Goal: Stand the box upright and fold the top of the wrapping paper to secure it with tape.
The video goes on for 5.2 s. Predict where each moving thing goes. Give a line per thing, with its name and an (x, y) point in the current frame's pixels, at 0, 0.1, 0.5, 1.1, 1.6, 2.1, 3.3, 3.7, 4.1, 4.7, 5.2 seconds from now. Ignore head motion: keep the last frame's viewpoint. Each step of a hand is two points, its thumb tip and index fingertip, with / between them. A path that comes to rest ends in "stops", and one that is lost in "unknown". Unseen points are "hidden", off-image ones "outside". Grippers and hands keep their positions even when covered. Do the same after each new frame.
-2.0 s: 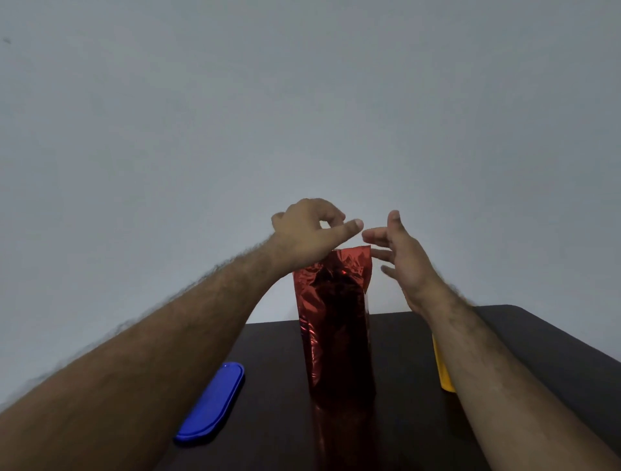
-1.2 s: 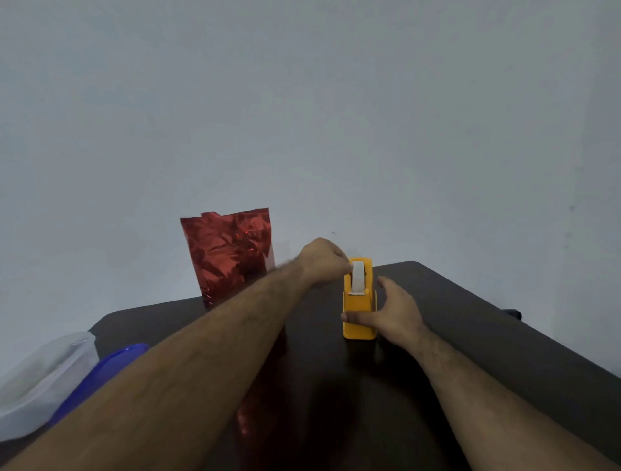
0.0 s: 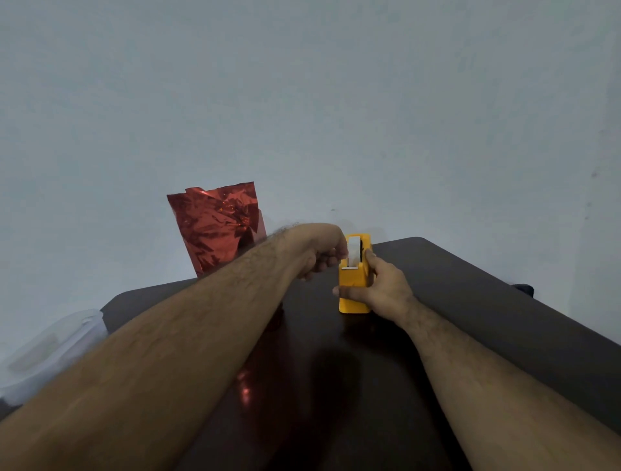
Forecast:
box wrapped in red foil paper: (225, 248) (225, 248) (225, 248) (225, 248) (214, 269) (212, 273) (223, 269) (206, 274) (208, 275) (218, 273) (217, 270)
yellow tape dispenser: (354, 276) (355, 276) (356, 276) (339, 275) (234, 276) stops
left hand: (342, 259)/(339, 260) (340, 266)/(338, 266) (339, 280)/(340, 277) (268, 218)/(269, 217) (158, 221)/(131, 192) (169, 213)/(144, 187) (186, 222)/(147, 183) (187, 221)/(156, 177) (198, 221)/(175, 184) (208, 229)/(205, 203) unknown
right hand: (333, 289)/(368, 247) (334, 292)/(369, 248) (339, 314)/(366, 251) (329, 285)/(354, 238) (219, 203)/(221, 203) (214, 234)/(217, 175) (224, 185)/(211, 171) (186, 232)/(183, 220) (194, 243)/(186, 232) (199, 226)/(203, 196) (210, 232)/(198, 216)

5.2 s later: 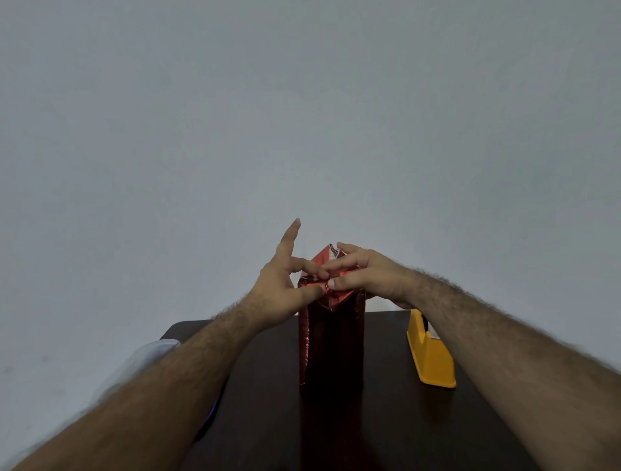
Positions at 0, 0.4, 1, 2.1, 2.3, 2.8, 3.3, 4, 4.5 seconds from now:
strip of clear tape: hidden hidden (317, 255) (328, 275) (329, 276) (331, 273) (341, 265) (360, 250) hidden
right hand: (328, 287)/(316, 270) (325, 280)/(328, 273) (331, 292)/(329, 267) (329, 296)/(340, 244) (328, 296)/(341, 246) (330, 294)/(344, 247) (340, 248)/(330, 254) (350, 252)/(371, 254) (347, 273)/(349, 262)

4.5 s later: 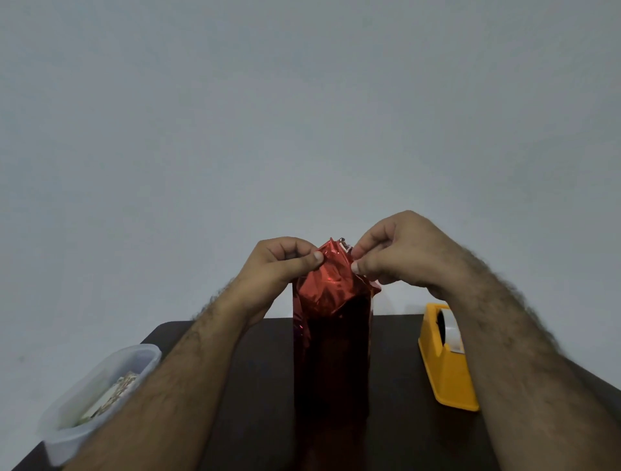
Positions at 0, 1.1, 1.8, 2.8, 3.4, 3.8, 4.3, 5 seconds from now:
left hand: (321, 256)/(320, 262) (320, 254)/(326, 257) (325, 250)/(329, 254) (328, 240)/(332, 255) (330, 247)/(329, 240) (331, 246)/(333, 251) (329, 245)/(332, 251) (326, 245)/(332, 243)
right hand: (352, 273)/(355, 259) (353, 260)/(345, 246) (343, 267)/(343, 245) (337, 250)/(341, 232) (345, 251)/(342, 242) (357, 240)/(358, 237) (357, 267)/(353, 247) (343, 261)/(347, 233)

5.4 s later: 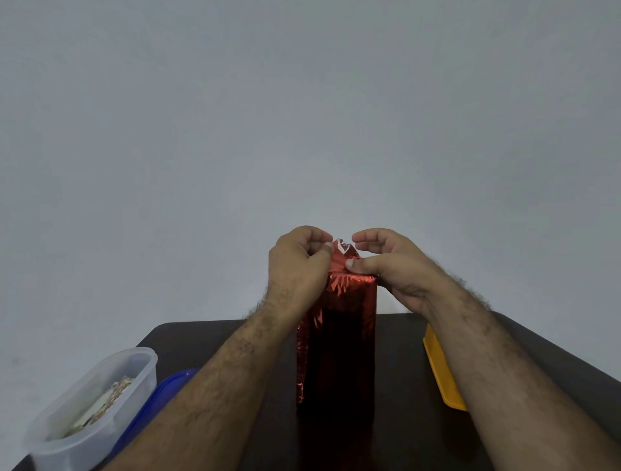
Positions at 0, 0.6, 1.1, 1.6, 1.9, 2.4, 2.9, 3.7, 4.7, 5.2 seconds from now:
left hand: (325, 243)/(333, 239) (331, 242)/(332, 246) (324, 264)/(327, 261) (318, 250)/(339, 247) (324, 260)/(345, 259) (332, 255)/(333, 274) (330, 257)/(337, 269) (329, 257)/(336, 269) (325, 262)/(338, 265) (326, 262)/(340, 263)
right hand: (346, 268)/(350, 241) (340, 259)/(338, 260) (338, 269)/(346, 235) (342, 270)/(352, 245) (343, 270)/(351, 247) (369, 242)/(357, 249) (402, 278)/(392, 278) (471, 343)/(479, 355) (467, 354)/(485, 350) (469, 360)/(483, 365)

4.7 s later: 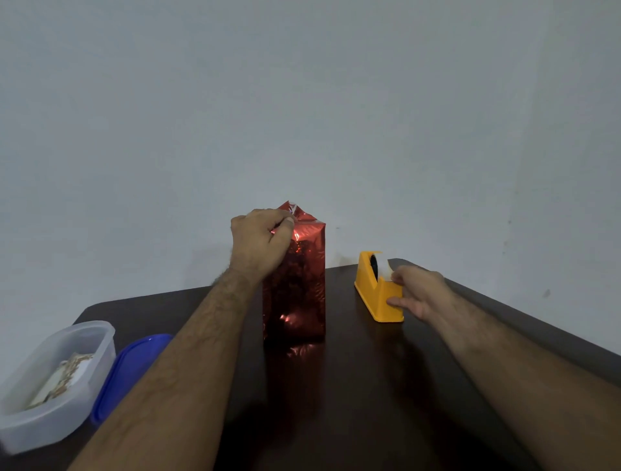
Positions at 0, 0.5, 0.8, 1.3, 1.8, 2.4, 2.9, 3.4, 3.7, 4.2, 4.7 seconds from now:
strip of clear tape: hidden hidden (390, 284) (382, 251) (303, 195) (307, 217) (306, 221) stops
left hand: (285, 218)/(294, 221) (285, 218)/(295, 219) (285, 216)/(294, 206) (285, 217)/(294, 209) (285, 214)/(295, 207) (285, 213)/(296, 201) (284, 215)/(298, 214) (285, 216)/(288, 231) (286, 216)/(293, 228) (286, 216)/(297, 223) (287, 217)/(301, 217)
right hand: (389, 282)/(399, 279) (390, 286)/(398, 289) (388, 288)/(402, 293) (382, 249)/(382, 256) (310, 191)/(309, 191) (307, 219)/(307, 217) (308, 224)/(322, 216) (302, 219)/(315, 214) (307, 220)/(326, 209) (313, 192)/(321, 208) (351, 215)/(343, 217)

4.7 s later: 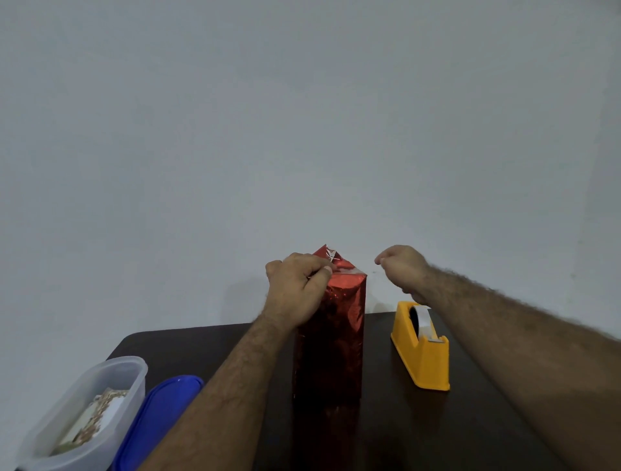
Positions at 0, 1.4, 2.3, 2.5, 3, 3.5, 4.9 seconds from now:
box wrapped in red foil paper: (330, 330) (335, 329) (334, 317) (334, 317) (334, 317) (334, 317) (333, 334)
yellow tape dispenser: (420, 346) (429, 346) (435, 347) (435, 348) (443, 350) (436, 347) hidden
strip of clear tape: hidden hidden hidden hidden hidden (435, 347) (307, 271)
left hand: (325, 266)/(340, 266) (346, 276)/(351, 273) (426, 338)/(429, 338) (430, 331)/(436, 330) (437, 351)/(433, 345) (432, 353)/(420, 352) (302, 263)/(300, 271)
right hand: (391, 264)/(382, 264) (420, 360)/(427, 322) (420, 374)/(424, 326) (419, 373)/(424, 327) (428, 374)/(424, 342) (422, 383)/(420, 342) (315, 250)/(324, 258)

